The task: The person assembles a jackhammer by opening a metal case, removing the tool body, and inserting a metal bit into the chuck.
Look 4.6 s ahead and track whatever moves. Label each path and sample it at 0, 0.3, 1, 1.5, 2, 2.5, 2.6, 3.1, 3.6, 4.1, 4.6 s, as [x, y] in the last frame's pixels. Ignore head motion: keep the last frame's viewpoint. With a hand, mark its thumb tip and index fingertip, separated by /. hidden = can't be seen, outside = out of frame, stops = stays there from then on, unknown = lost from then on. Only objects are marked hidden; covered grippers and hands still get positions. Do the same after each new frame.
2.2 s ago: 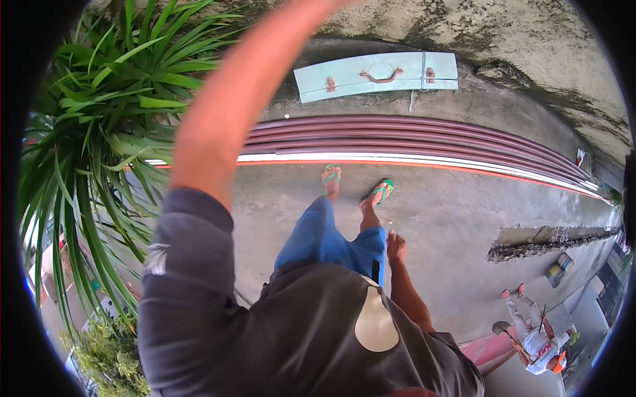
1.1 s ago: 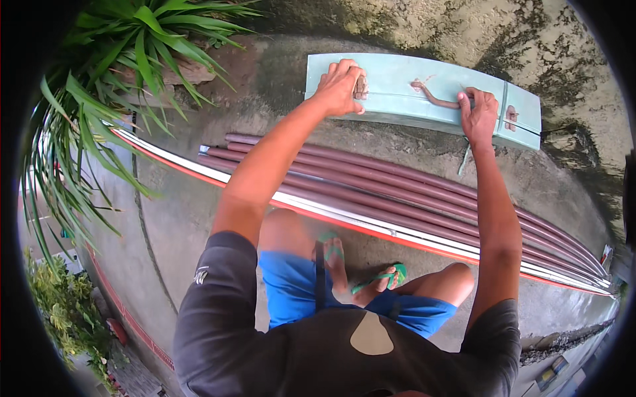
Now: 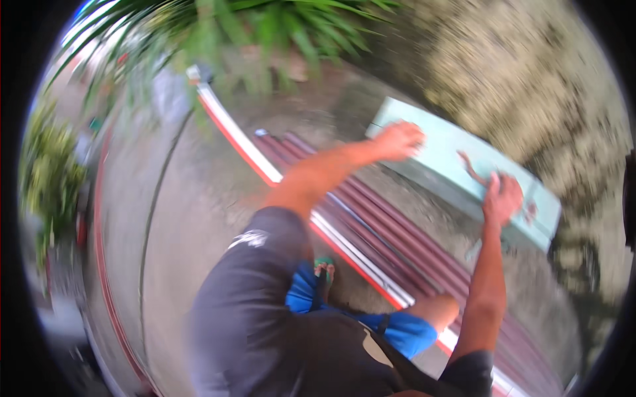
left hand: [416, 152]/[422, 141] [463, 223]/[469, 217] [461, 244]/[466, 241] [461, 256]/[461, 252] [439, 300]/[449, 289] [417, 277]/[417, 268] [411, 277]/[411, 268] [403, 300]/[401, 290] [395, 303]/[393, 295] stops
right hand: [494, 178]/[503, 176] [512, 274]/[518, 276] [502, 297]/[507, 300] [495, 308]/[500, 313] [476, 358]/[478, 364] [494, 343]/[495, 348] [491, 342]/[493, 347] [461, 361]/[472, 365] [468, 354]/[477, 356] stops

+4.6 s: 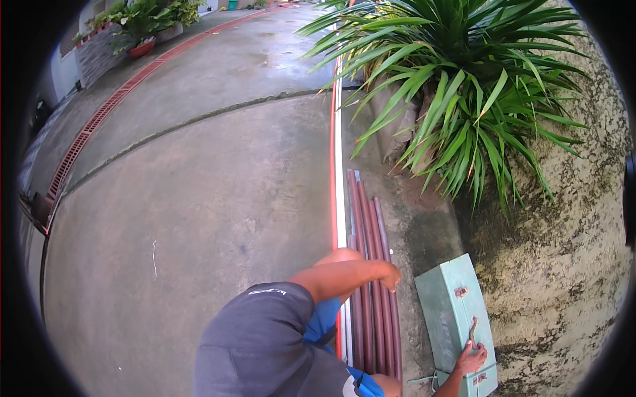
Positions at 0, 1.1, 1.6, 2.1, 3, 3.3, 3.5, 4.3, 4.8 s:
mint green metal tool case: [457, 328] [457, 328] [457, 328] [457, 328] [454, 328] [453, 331] [453, 332] [426, 341] [434, 338]
green tie strap: [433, 377] [433, 377] [433, 377] [433, 377] [433, 377] [433, 377] [433, 377] [412, 390] [410, 388]
left hand: [389, 293]/[390, 285] [383, 282]/[390, 280] [404, 296]/[412, 296] [461, 305]/[479, 289] [441, 314]/[474, 305] [444, 316]/[477, 308] [444, 317]/[477, 311] [463, 296]/[485, 291] [435, 231]/[436, 245]
right hand: [470, 342]/[479, 345] [458, 335]/[471, 341] [458, 338]/[471, 339] [474, 337]/[480, 347] [476, 391]/outside outside outside outside outside

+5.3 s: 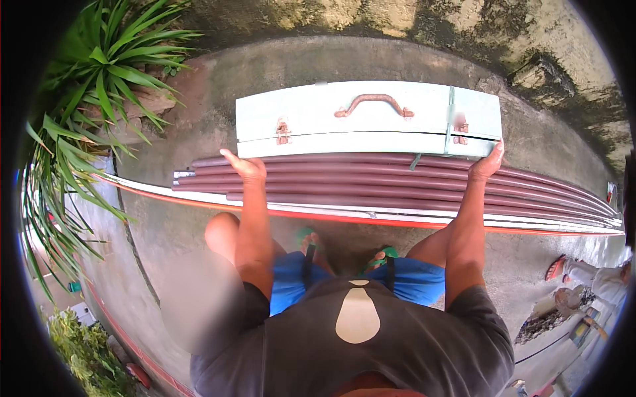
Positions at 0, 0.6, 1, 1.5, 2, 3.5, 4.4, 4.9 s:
mint green metal tool case: [372, 119] [371, 117] [366, 98] [371, 92] [365, 79] [375, 93] [366, 86] [366, 86]
green tie strap: [446, 147] [444, 152] [420, 144] [427, 142] [427, 125] [432, 143] [419, 146] [424, 137]
left hand: [219, 152]/[239, 134] [230, 128]/[241, 121] [230, 75]/[244, 89] [251, 57]/[249, 58] [250, 38]/[247, 40] [260, 97]/[253, 110] [346, 130]/[339, 99] [353, 130]/[345, 97]
right hand: [500, 143]/[497, 134] [506, 150]/[495, 143] [503, 94]/[494, 100] [503, 79]/[498, 85] [476, 87]/[481, 92] [470, 103]/[480, 118] [402, 186]/[395, 187] [497, 201]/[505, 197]

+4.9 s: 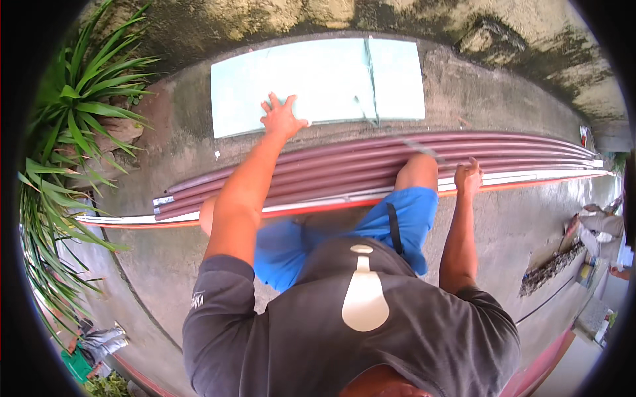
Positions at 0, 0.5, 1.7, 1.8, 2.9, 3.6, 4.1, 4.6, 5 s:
green tie strap: [377, 117] [367, 94] hidden hidden [425, 87] [382, 19] stops
left hand: [307, 125]/[294, 96] [311, 127]/[297, 97] [301, 138]/[291, 115] [293, 140]/[282, 118] [288, 177]/[273, 161] [305, 111]/[307, 124] [301, 114]/[307, 124] [307, 118]/[305, 129] [310, 116]/[303, 135]
right hand: [462, 162]/[470, 156] [361, 113]/[377, 100] [378, 79]/[376, 79] [377, 83]/[375, 83] [474, 41]/[485, 38] [371, 30]/[379, 25] [359, 46]/[371, 42] [367, 52]/[377, 42] [368, 50]/[384, 51]

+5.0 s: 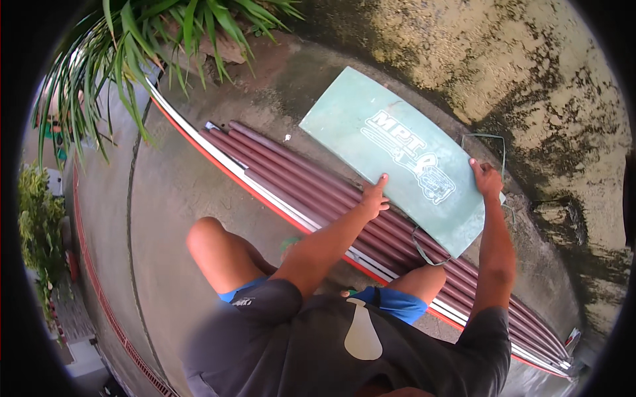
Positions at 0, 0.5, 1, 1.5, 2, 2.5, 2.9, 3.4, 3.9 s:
left hand: [387, 175]/[368, 181] [316, 137]/[312, 156] [318, 142]/[314, 161] [320, 143]/[316, 163] [333, 140]/[329, 155] [332, 139]/[329, 154] [331, 141]/[330, 156] [331, 138]/[329, 153] [334, 143]/[331, 158]
right hand: [471, 161]/[482, 170] [434, 117]/[434, 118] [374, 87]/[374, 95] [377, 95]/[378, 96] [395, 93]/[386, 88] [381, 84]/[378, 86] [381, 86]/[383, 92] [385, 86]/[385, 90] [395, 97]/[388, 94]

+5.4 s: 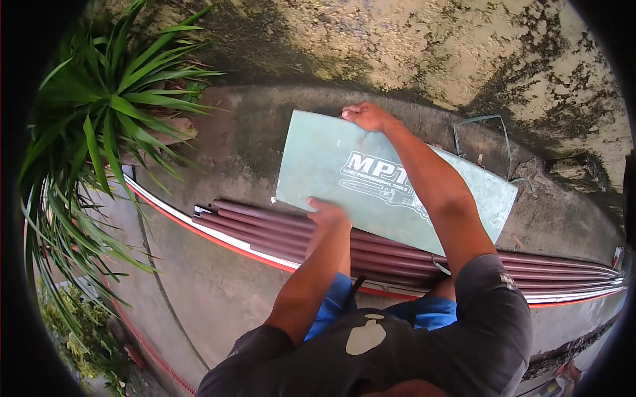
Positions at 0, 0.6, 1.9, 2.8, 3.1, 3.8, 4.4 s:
mint green metal tool case: [393, 181] [393, 181] [399, 192] [397, 198] stops
left hand: [307, 200]/[310, 215] [333, 114]/[325, 112] [331, 118]/[331, 116] [344, 121]/[339, 126] [340, 112]/[335, 121] [336, 119]/[338, 123] [335, 115]/[336, 124]
right hand: [341, 114]/[344, 114] [338, 111]/[341, 115] [512, 177]/[512, 182] [511, 185]/[506, 188] [509, 181]/[504, 190] [507, 185]/[505, 192] [419, 126]/[417, 115]

